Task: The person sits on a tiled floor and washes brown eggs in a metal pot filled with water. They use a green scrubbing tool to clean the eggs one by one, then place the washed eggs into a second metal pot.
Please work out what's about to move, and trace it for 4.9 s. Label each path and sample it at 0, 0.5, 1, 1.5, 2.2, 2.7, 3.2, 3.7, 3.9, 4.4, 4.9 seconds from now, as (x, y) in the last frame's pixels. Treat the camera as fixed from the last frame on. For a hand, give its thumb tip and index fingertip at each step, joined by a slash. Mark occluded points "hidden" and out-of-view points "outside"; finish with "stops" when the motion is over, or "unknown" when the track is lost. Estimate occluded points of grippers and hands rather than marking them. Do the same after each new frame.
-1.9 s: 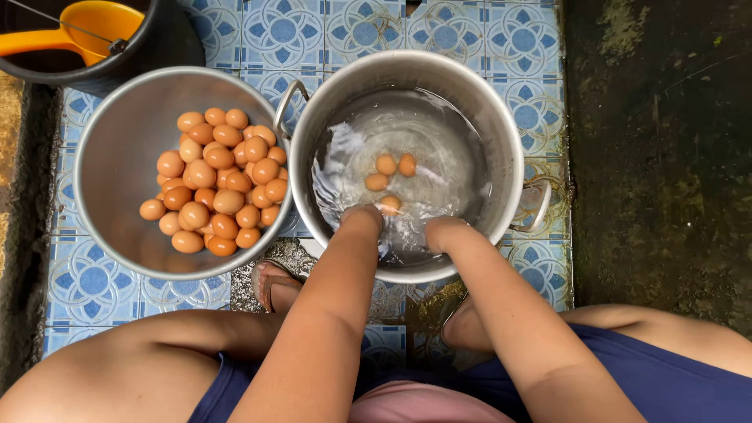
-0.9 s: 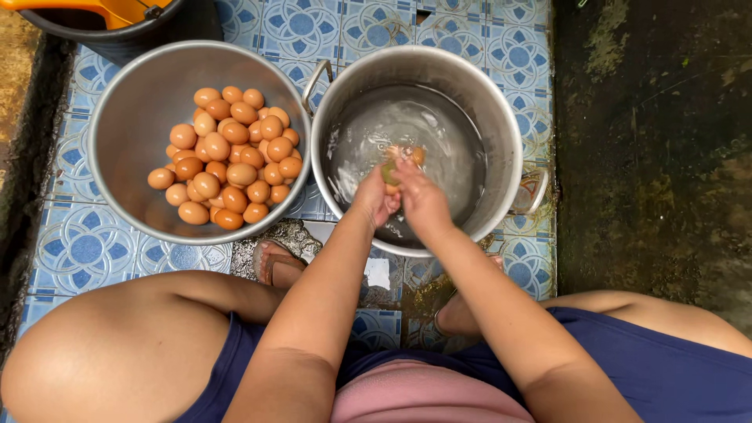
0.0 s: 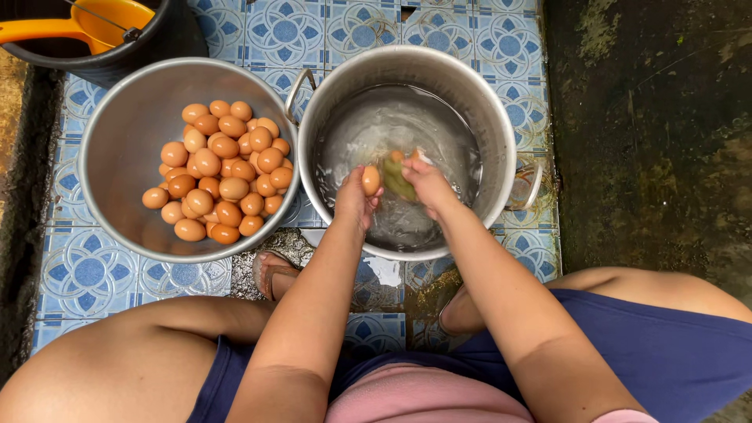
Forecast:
green scrubbing pad: (397, 179) (402, 177) (410, 221) (400, 167) (401, 171) (401, 170) (405, 176) (399, 198) (405, 226) (371, 174) (398, 223)
light brown egg: (370, 180) (381, 181) (377, 176) (383, 181) (387, 185) (385, 184) (386, 184) (378, 182) stops
left hand: (362, 165)/(364, 175) (373, 165)/(386, 175) (374, 160)/(370, 170) (383, 162)/(380, 171) (385, 165)/(385, 175) (384, 165)/(386, 177) (382, 164)/(390, 179) (373, 164)/(384, 176) (369, 164)/(384, 177) (371, 162)/(380, 174) (369, 163)/(377, 174)
right hand: (399, 170)/(397, 161) (408, 175)/(400, 168) (414, 214)/(409, 213) (394, 173)/(399, 160) (397, 180)/(401, 169) (394, 181)/(397, 165) (412, 169)/(407, 159) (406, 203)/(400, 195) (402, 221)/(403, 223) (385, 198)/(371, 187) (407, 219)/(408, 226)

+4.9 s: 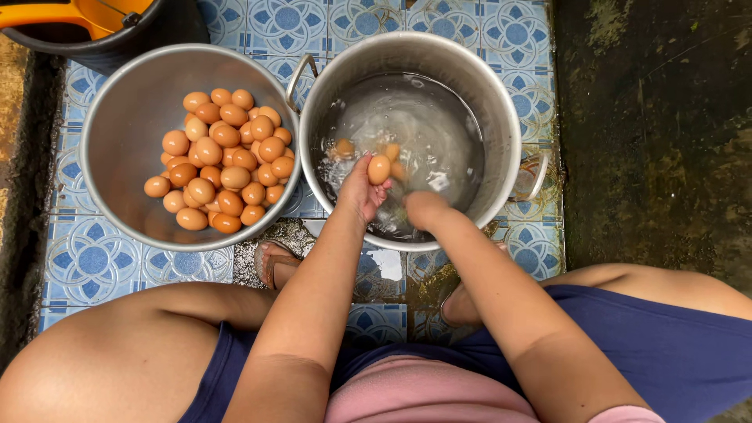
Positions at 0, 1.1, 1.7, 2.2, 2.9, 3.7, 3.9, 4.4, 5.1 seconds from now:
green scrubbing pad: (401, 214) (410, 191) (384, 166) (420, 178) (386, 162) (377, 183) (417, 175) (408, 155) (415, 202)
light brown egg: (378, 169) (379, 173) (387, 189) (371, 169) (379, 173) (370, 159) (371, 159) (376, 163) (385, 167)
left hand: (372, 152)/(380, 163) (378, 156)/(379, 164) (381, 171)/(389, 173) (357, 152)/(366, 160) (372, 148)/(380, 156) (358, 148)/(372, 148) (359, 143)/(372, 145) (369, 151)/(378, 151) (379, 155)/(387, 153)
right hand: (410, 210)/(411, 217) (417, 188)/(416, 191) (391, 168)/(387, 164) (431, 178)/(429, 184) (394, 169)/(394, 168) (385, 184)/(384, 187) (427, 164)/(427, 164) (414, 152)/(414, 142) (427, 200)/(418, 200)

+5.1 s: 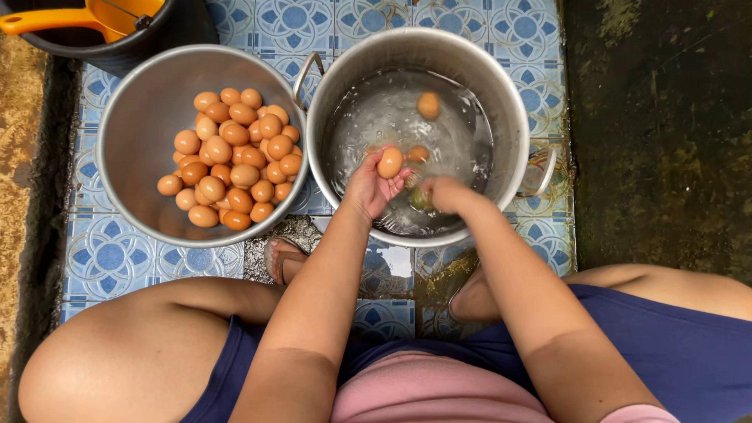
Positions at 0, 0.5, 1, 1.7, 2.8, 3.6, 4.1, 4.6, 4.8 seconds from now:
green scrubbing pad: (421, 196) (440, 161) (419, 179) (356, 205) (396, 181) (413, 165) (423, 156) (386, 167) (387, 169)
light brown egg: (390, 162) (393, 157) (386, 154) (202, 162) hidden (215, 168) stops
dark brown egg: hidden hidden hidden hidden hidden hidden (395, 161) (384, 173) (383, 173)
left hand: (384, 150)/(393, 148) (403, 163)/(394, 146) (391, 153)/(386, 138) (207, 157)/(191, 165) (254, 92)/(248, 83) (389, 183)/(386, 183) (390, 146)/(403, 158) (384, 150)/(394, 163) (382, 151)/(393, 161)
right hand: (432, 195)/(424, 195) (447, 141)/(441, 149) (419, 159)/(422, 166) (360, 218)/(364, 210) (395, 171)/(400, 165) (428, 175)/(426, 183) (436, 140)/(432, 131) (395, 172)/(377, 149) (401, 173)/(376, 153)

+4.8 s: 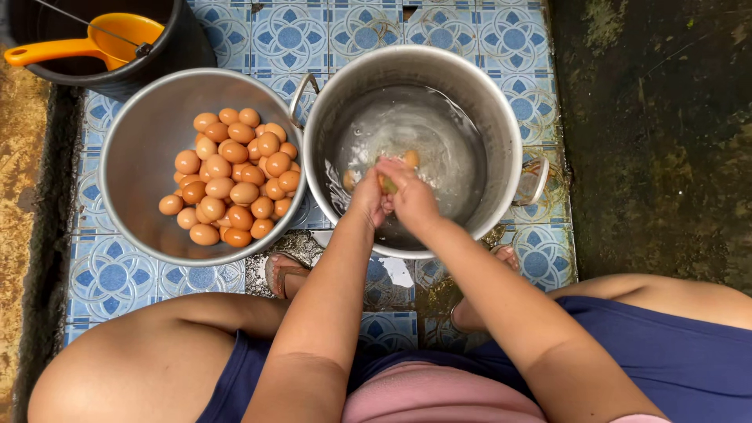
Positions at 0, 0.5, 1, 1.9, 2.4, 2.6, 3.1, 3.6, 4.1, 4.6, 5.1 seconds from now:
green scrubbing pad: (387, 182) (416, 196) (401, 165) (413, 165) (390, 167) (376, 178) (413, 187) (371, 182) (378, 197) (407, 171) (397, 169)
dark brown egg: (383, 186) (387, 174) (386, 174) (383, 175) (385, 182) (384, 180) (380, 175) (370, 178) (361, 180) (375, 175) (390, 179)
left hand: (381, 165)/(392, 174) (385, 160)/(391, 168) (394, 166)/(399, 178) (380, 160)/(380, 167) (376, 159)/(388, 172) (373, 164)/(379, 171) (375, 162)/(374, 166) (367, 167)/(378, 173) (348, 173)/(353, 178) (367, 161)/(373, 172) (384, 158)/(394, 172)
right hand: (400, 185)/(375, 167) (414, 196)/(414, 195) (394, 178)/(388, 157) (417, 168)/(421, 143) (398, 177)/(384, 161) (391, 192)/(367, 174) (424, 196)/(413, 178) (375, 197)/(359, 179) (384, 199)/(372, 191) (412, 156)/(409, 158) (403, 174)/(397, 166)

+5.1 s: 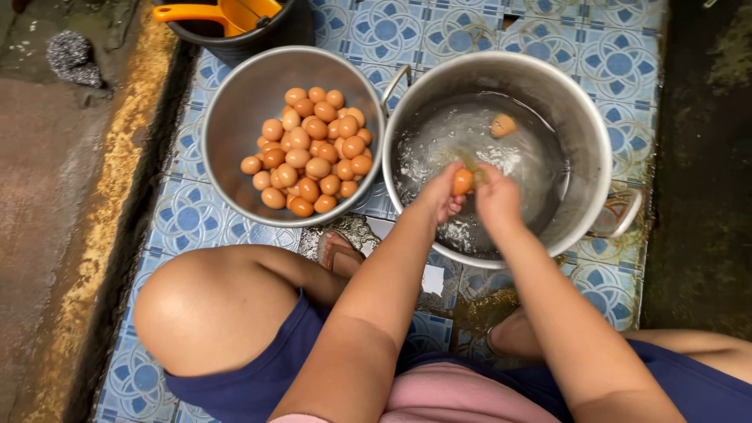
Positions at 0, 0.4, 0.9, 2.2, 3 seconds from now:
green scrubbing pad: (472, 172) (435, 203) (414, 219) (484, 185) (459, 160)
dark brown egg: (462, 181) (363, 89) hidden (331, 132) (331, 132)
left hand: (461, 158)/(468, 174) (360, 82)/(357, 84) (337, 136)/(322, 124) (441, 190)/(431, 187) (458, 158)/(470, 171)
right hand: (478, 178)/(473, 168) (438, 212)/(431, 208) (424, 232)/(417, 216) (475, 205)/(484, 201) (467, 167)/(461, 159)

